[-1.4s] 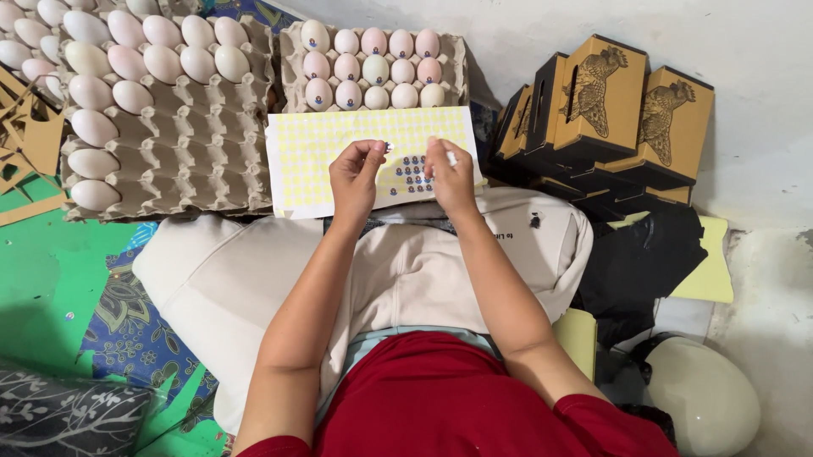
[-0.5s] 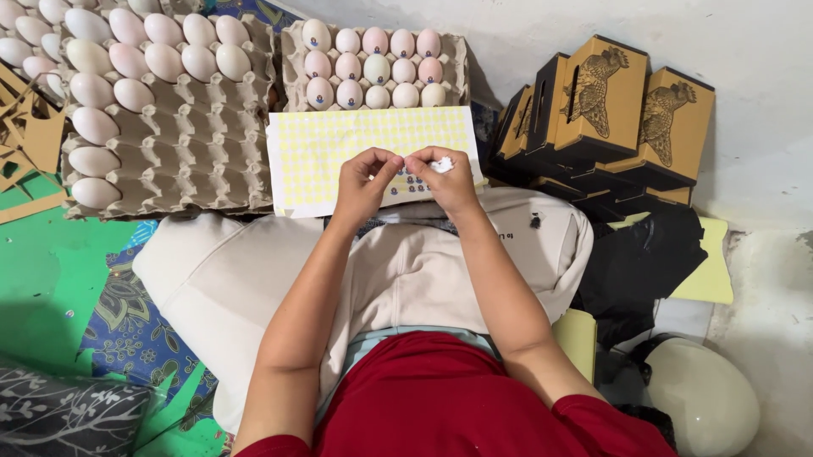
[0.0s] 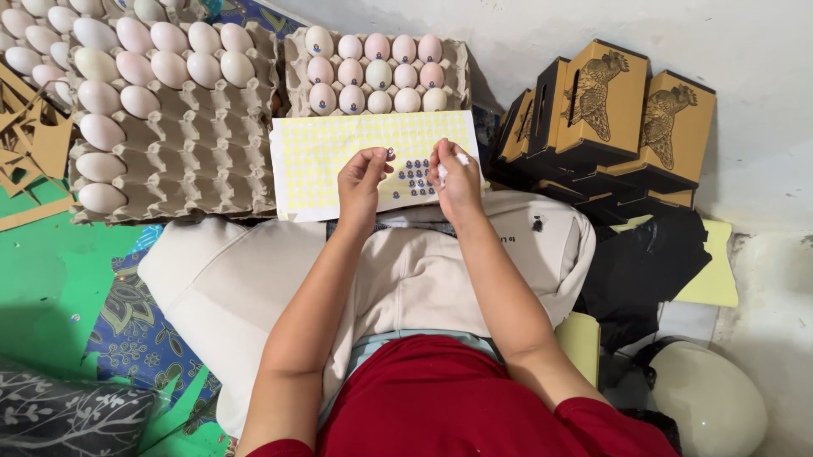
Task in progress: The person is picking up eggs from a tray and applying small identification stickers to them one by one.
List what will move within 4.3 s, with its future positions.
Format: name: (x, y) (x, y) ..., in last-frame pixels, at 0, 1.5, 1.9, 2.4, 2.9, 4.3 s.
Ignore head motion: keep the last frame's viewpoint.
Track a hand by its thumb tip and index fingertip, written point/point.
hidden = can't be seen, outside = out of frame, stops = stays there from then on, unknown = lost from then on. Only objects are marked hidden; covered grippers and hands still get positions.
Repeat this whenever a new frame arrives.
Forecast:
white egg: (238, 69) (238, 69) (238, 69) (235, 74) (329, 104) (394, 173)
small white tissue wad: (451, 164) (429, 165) (441, 164) (443, 168) (424, 154) hidden
left hand: (381, 149)/(391, 156) (390, 158)/(372, 143) (294, 106)/(254, 81) (255, 80)/(222, 71) (318, 105)/(310, 95) (375, 155)/(391, 145)
right hand: (442, 139)/(436, 149) (396, 151)/(402, 151) (413, 149)/(418, 152) (414, 155)/(418, 157) (429, 151)/(421, 127) (391, 175)/(384, 174)

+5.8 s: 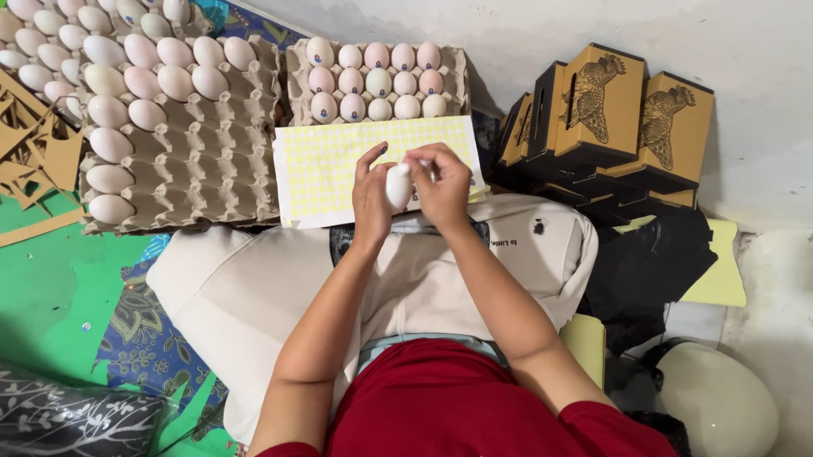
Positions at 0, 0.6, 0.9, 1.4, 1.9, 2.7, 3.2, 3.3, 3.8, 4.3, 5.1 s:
white egg: (399, 187) (401, 187) (390, 178) (392, 183) (396, 194) (397, 205) (385, 202) stops
small white tissue wad: (414, 166) (420, 159) (424, 170) (430, 189) (442, 156) (453, 153) (456, 153) (455, 155) (453, 153) (452, 157) (450, 163)
small blue sticker: (382, 149) (389, 148) (383, 151) (385, 151) (409, 144) (422, 153) (426, 155) (427, 153) (430, 152) (431, 153) (415, 144)
left hand: (375, 166)/(394, 157) (379, 167)/(394, 149) (369, 161)/(386, 146) (369, 164)/(387, 149) (383, 165)/(408, 142) (385, 175)/(420, 188) (373, 165)/(410, 182) (373, 163)/(410, 180) (374, 165)/(398, 172) (372, 167)/(396, 171) (368, 164)/(405, 178)
right hand: (406, 158)/(406, 156) (410, 154)/(412, 151) (379, 191)/(378, 192) (393, 182)/(397, 181) (436, 145)/(439, 138) (425, 146)/(421, 144) (430, 142)/(432, 148) (433, 141)/(433, 148) (442, 141)/(440, 152) (440, 146)/(438, 158) (433, 147)/(429, 155)

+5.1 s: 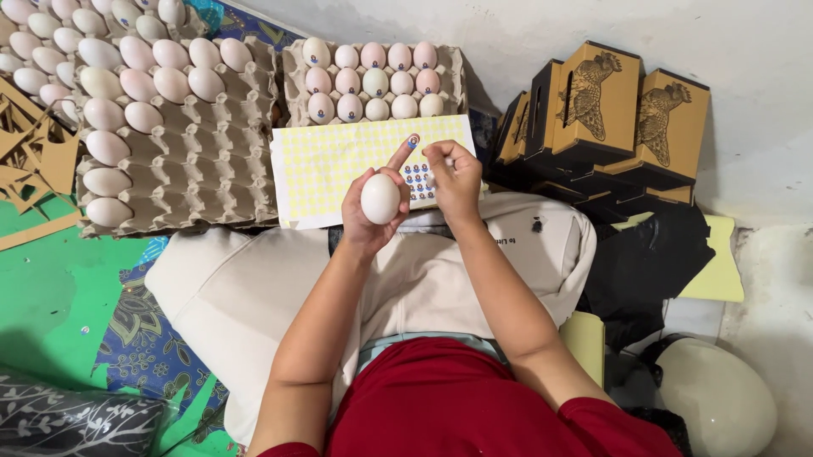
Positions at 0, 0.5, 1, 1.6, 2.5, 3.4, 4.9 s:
white egg: (380, 198) (399, 208) (414, 211) (388, 182) (393, 169) stops
small white tissue wad: (447, 161) (429, 182) (447, 167) (432, 190) (435, 176) (433, 171) (415, 174)
small blue sticker: (412, 142) (418, 145) (423, 145) (410, 167) (400, 171) hidden hidden
left hand: (365, 162)/(401, 176) (393, 182)/(425, 191) (410, 189)/(436, 193) (369, 167)/(394, 151) (397, 175)/(393, 145) (394, 177)/(396, 149) (386, 185)/(391, 150)
right hand: (430, 146)/(426, 153) (425, 146)/(424, 142) (423, 149)/(428, 147) (415, 164)/(415, 164) (402, 174)/(405, 167) (398, 171)/(409, 154) (395, 170)/(390, 166)

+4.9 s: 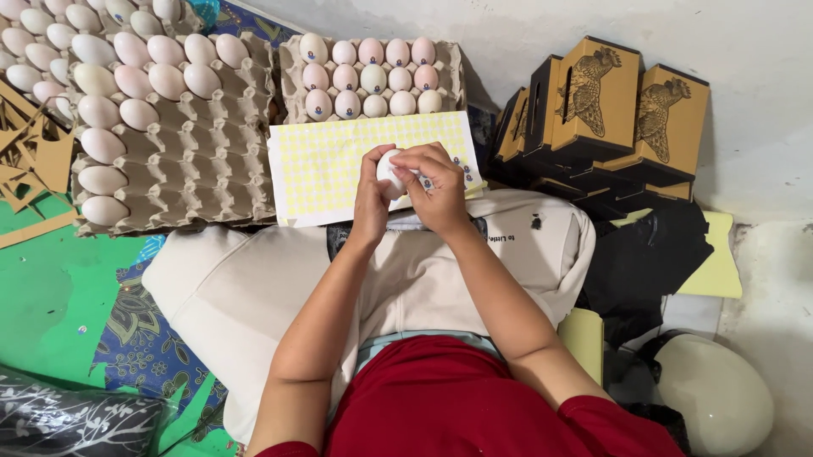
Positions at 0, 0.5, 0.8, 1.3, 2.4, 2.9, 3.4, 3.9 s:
small white tissue wad: (414, 171) (415, 169) (418, 165) (410, 173) (425, 150) (405, 168) (415, 163) (421, 150)
left hand: (386, 182)/(391, 147) (382, 180)/(386, 145) (383, 182)/(387, 149) (380, 180)/(385, 146) (379, 178)/(381, 141) (372, 180)/(374, 146) (377, 179)/(381, 144) (381, 183)/(386, 146)
right hand: (394, 167)/(389, 163) (397, 166)/(393, 163) (399, 154)/(392, 151) (392, 165)/(383, 162) (416, 144)/(411, 142) (384, 160)/(378, 154) (405, 154)/(400, 155) (410, 141)/(406, 140)

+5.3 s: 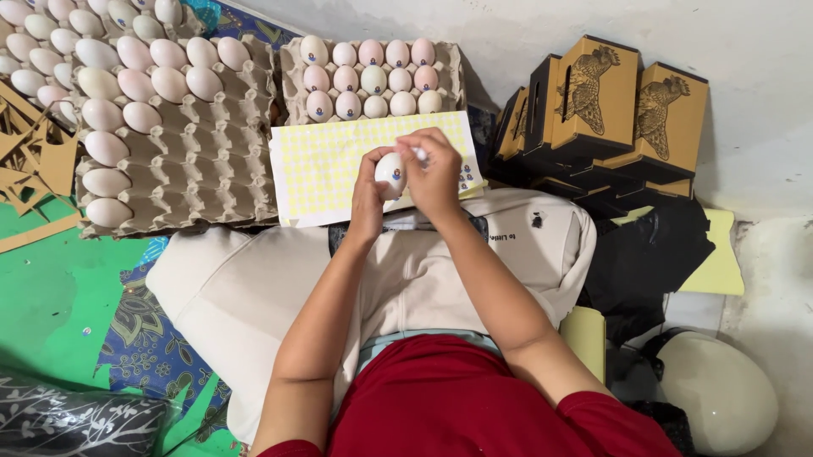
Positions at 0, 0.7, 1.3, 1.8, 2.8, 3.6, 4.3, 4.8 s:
white egg: (390, 174) (380, 169) (379, 166) (384, 162) (458, 123) (434, 126) stops
yellow and white sticker sheet: (375, 168) (375, 168) (375, 168) (375, 168) (376, 181) (375, 192) (377, 192) (382, 184)
small white tissue wad: (418, 154) (414, 160) (435, 146) (422, 163) (485, 131) (472, 131) (462, 130) (496, 150)
small blue sticker: (396, 175) (381, 166) (376, 161) (389, 159) hidden (438, 133) hidden hidden
left hand: (384, 185)/(390, 151) (372, 177)/(379, 145) (368, 173)/(379, 139) (403, 179)/(382, 135) (399, 215)/(413, 202) (398, 233)/(407, 200) (395, 236)/(406, 199) (416, 226)/(402, 172)
right hand: (400, 142)/(395, 142) (393, 151)/(390, 152) (422, 139)/(420, 131) (385, 165)/(395, 148) (451, 124)/(468, 116) (424, 137)/(443, 114) (435, 130)/(457, 118) (467, 163)/(487, 134)

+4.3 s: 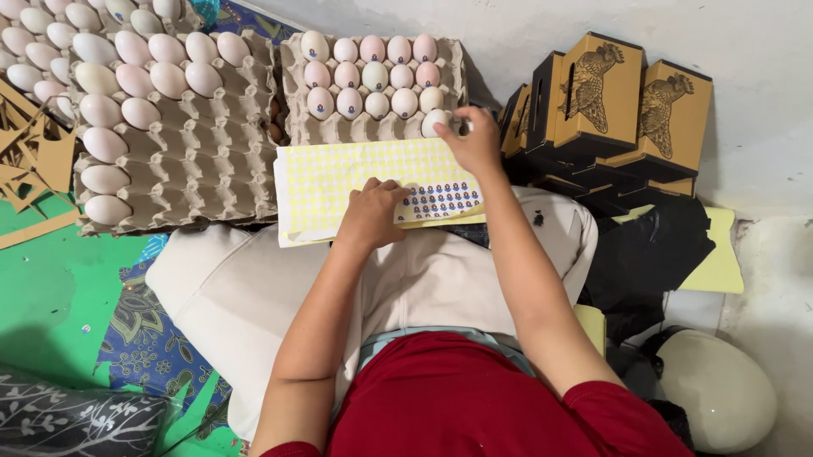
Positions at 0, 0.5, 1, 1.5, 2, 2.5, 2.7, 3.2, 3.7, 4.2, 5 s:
yellow and white sticker sheet: (377, 189) (382, 181) (386, 176) (383, 162) (392, 167) (390, 149) (381, 148) (377, 151) (380, 181) (360, 210) (362, 214)
small white tissue wad: (462, 127) (496, 147) (504, 138) (510, 128) (504, 131) (510, 123) (510, 125) (514, 111) hidden hidden hidden
left hand: (396, 233)/(406, 196) (417, 223)/(402, 169) (370, 166)/(367, 133) (361, 131)/(358, 122) (342, 128)/(312, 98) (305, 159)/(261, 111) (289, 152)/(267, 122) (238, 118)/(240, 125) (242, 121)/(243, 123) (383, 163)/(371, 141) (397, 184)/(361, 142)
right hand: (434, 127)/(457, 115) (468, 160)/(487, 131) (473, 133)/(486, 133) (468, 127)/(497, 107) (466, 141)/(472, 110) (472, 130)/(484, 94) (470, 133)/(482, 102) (484, 100)/(483, 97) (475, 95)/(479, 106) (428, 140)/(453, 154) (418, 160)/(435, 134)

